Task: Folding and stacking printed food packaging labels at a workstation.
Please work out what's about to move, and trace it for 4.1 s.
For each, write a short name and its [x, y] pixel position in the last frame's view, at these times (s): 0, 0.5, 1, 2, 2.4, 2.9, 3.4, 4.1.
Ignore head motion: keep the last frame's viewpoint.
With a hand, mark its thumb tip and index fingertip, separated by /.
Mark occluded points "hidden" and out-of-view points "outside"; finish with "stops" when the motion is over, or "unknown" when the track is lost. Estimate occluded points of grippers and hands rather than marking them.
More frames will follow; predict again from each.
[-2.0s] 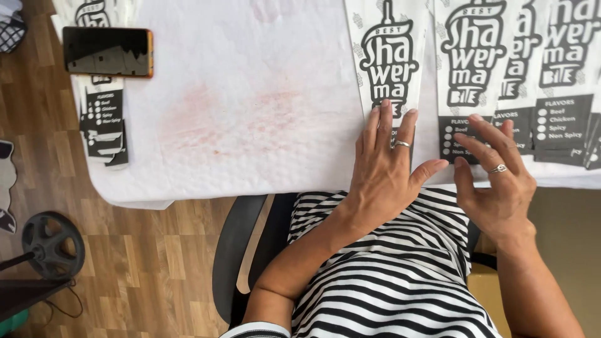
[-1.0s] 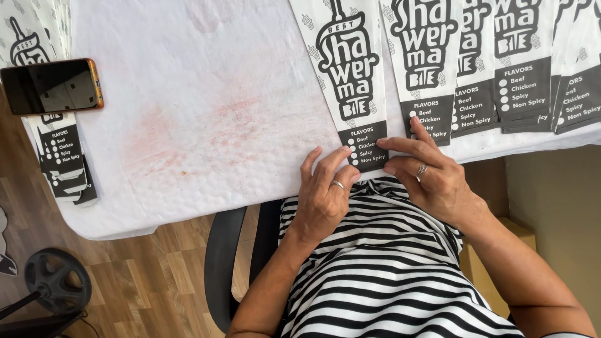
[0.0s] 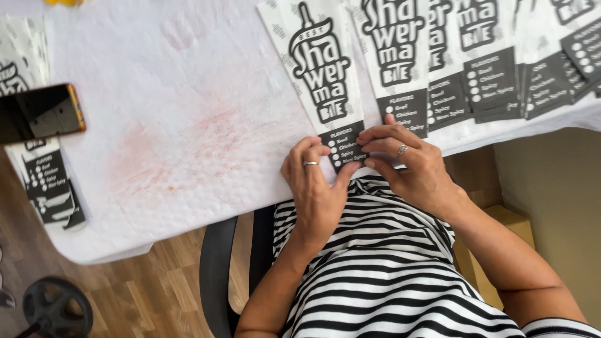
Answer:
printed shawarma wrapper: [323, 83] [324, 81] [325, 79] [325, 79] [327, 76] [415, 82] [410, 131] [410, 131]
stack of shawarma wrappers: [465, 42] [465, 42] [465, 42] [465, 42] [473, 32] [440, 15] [384, 20] [384, 20]
left hand: [360, 165]/[329, 154] [348, 170]/[332, 160] [313, 155]/[292, 143] [215, 216]/[225, 220] [344, 125]/[310, 83] [398, 106]/[366, 62] [339, 95]/[310, 54] outside
right hand: [362, 157]/[361, 152] [382, 154]/[371, 149] [467, 115]/[491, 71] [391, 156]/[396, 149] outside [469, 36]/outside outside outside

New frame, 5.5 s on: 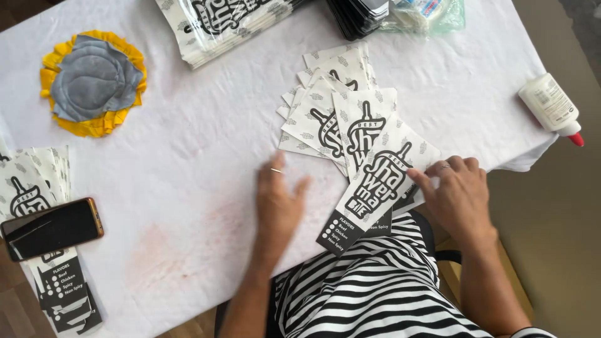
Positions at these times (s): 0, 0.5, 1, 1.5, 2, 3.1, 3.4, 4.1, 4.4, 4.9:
printed shawarma wrapper: [376, 184] [342, 158] [350, 157] hidden hidden hidden hidden hidden hidden hidden
stack of shawarma wrappers: [347, 127] [354, 136] [343, 143] [302, 142] [298, 159] [342, 148] [341, 147] [346, 156] stops
left hand: [307, 178]/[282, 151] [353, 177]/[315, 144] [357, 172]/[317, 146] [307, 156]/[283, 133] [278, 175]/[248, 148] [311, 186]/[259, 152] [310, 185]/[268, 159] [311, 181]/[278, 162] [312, 182]/[281, 162] [303, 178]/[277, 163]
right hand: [409, 174]/[428, 173] [377, 147]/[403, 114] [353, 162]/[374, 139] [353, 165]/[351, 135] [378, 183]/[379, 138] [427, 138]/[447, 94] [434, 141]/[453, 98] [418, 115]/[418, 111] [418, 115]/[418, 113] [408, 163]/[413, 104]

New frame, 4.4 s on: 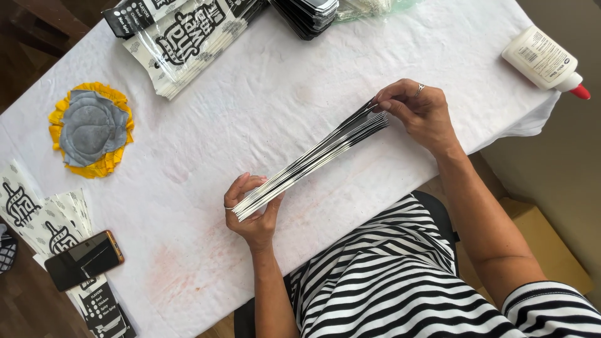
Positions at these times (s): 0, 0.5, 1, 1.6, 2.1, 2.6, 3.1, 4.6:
stack of shawarma wrappers: [313, 159] [310, 161] [312, 163] [314, 161] [311, 167] [364, 209] [437, 322] [498, 230]
left hand: [284, 189]/[247, 176] [276, 186]/[246, 177] [283, 189]/[247, 176] [282, 186]/[249, 173] [277, 188]/[249, 177] [424, 235]/[383, 189] [449, 321]/[434, 304] [433, 194]/[433, 186]
right hand: [380, 103]/[378, 103] [373, 156]/[366, 96] [395, 121]/[391, 115] [395, 126]/[390, 81] [382, 139]/[379, 131] [399, 216]/[414, 183] [460, 326]/[464, 286] [519, 201]/[486, 164]

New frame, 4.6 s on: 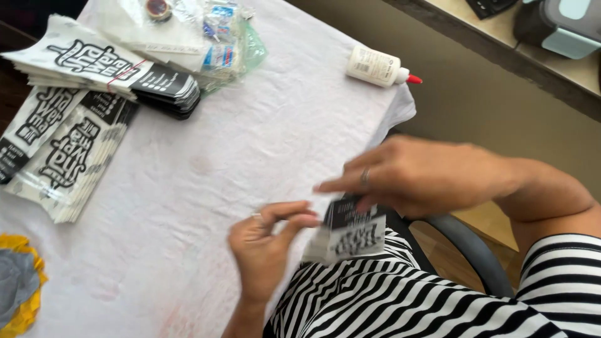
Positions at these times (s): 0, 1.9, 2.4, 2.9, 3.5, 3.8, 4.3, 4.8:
black phone in orange case: outside outside outside [13, 264] hidden hidden hidden hidden
printed shawarma wrapper: hidden hidden hidden hidden outside [162, 263] [195, 232] [207, 232]
printed shawarma wrapper: hidden hidden hidden hidden outside [156, 273] [162, 264] [162, 264]
left hand: [308, 215]/[304, 209] outside outside outside [171, 332]/outside [219, 292]/[176, 286] [287, 262]/[268, 259] [284, 266]/[278, 266]
right hand: [358, 198]/[316, 181] [104, 233]/[83, 229] outside [48, 261]/[9, 252] outside [227, 284]/[205, 278] [283, 268]/[272, 259] [285, 263]/[285, 261]

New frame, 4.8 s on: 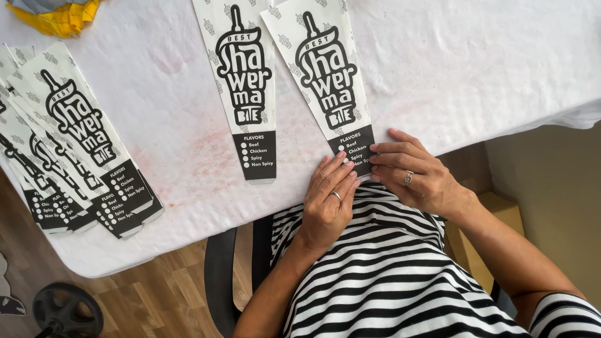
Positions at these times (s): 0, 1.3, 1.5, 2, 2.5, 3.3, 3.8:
printed shawarma wrapper: [329, 83] [530, 16] outside outside outside outside outside
printed shawarma wrapper: [244, 83] [260, 72] [336, 50] [362, 44] [368, 64] [372, 63] [504, 5]
left hand: [361, 176]/[357, 171] [297, 155]/[293, 139] [363, 141]/[361, 120] [398, 160]/[387, 141] [391, 167]/[388, 159] [385, 161]/[387, 136] [490, 121]/[509, 85]
right hand: [369, 175]/[371, 172] [520, 124]/[520, 103] [566, 100]/[565, 73] [409, 154]/[405, 136] [399, 161]/[401, 158] [422, 148]/[415, 145] [578, 83]/[588, 66]

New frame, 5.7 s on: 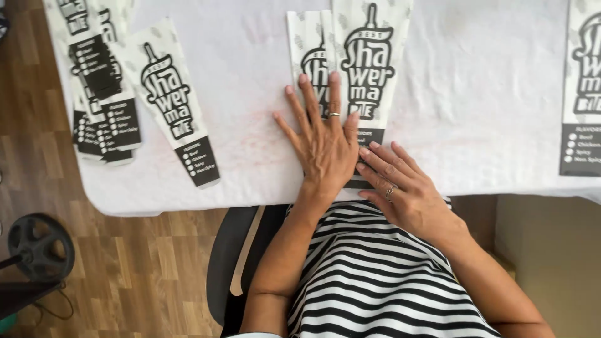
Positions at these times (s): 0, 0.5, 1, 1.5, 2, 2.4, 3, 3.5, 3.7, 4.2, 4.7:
printed shawarma wrapper: [586, 80] [586, 80] [586, 80] [586, 80] outside outside outside stops
printed shawarma wrapper: [368, 80] [443, 81] [435, 89] [437, 91] [494, 82] [551, 73] [549, 86] stops
printed shawarma wrapper: [327, 66] [351, 101] [351, 101] [351, 101] [351, 101] [351, 101] [350, 100] [431, 99] [425, 91] stops
printed shawarma wrapper: [308, 80] [315, 92] stops
left hand: [355, 113]/[333, 78] [401, 166]/[409, 150] [427, 191]/[424, 181] [423, 184]/[423, 177] [478, 178]/[497, 156] [525, 177]/[546, 155] [385, 167]/[389, 142] [415, 196]/[418, 183] [427, 195]/[425, 180] [427, 185]/[424, 179] [419, 183]/[427, 168]
right hand: [362, 195]/[359, 167] [430, 191]/[434, 171] [438, 187]/[440, 185] [445, 180]/[445, 179] [582, 171]/[592, 159] [577, 170]/[591, 161] [543, 177]/[550, 167] [430, 202]/[438, 193] [431, 193]/[440, 180] [436, 185]/[440, 185] [454, 179]/[449, 177]

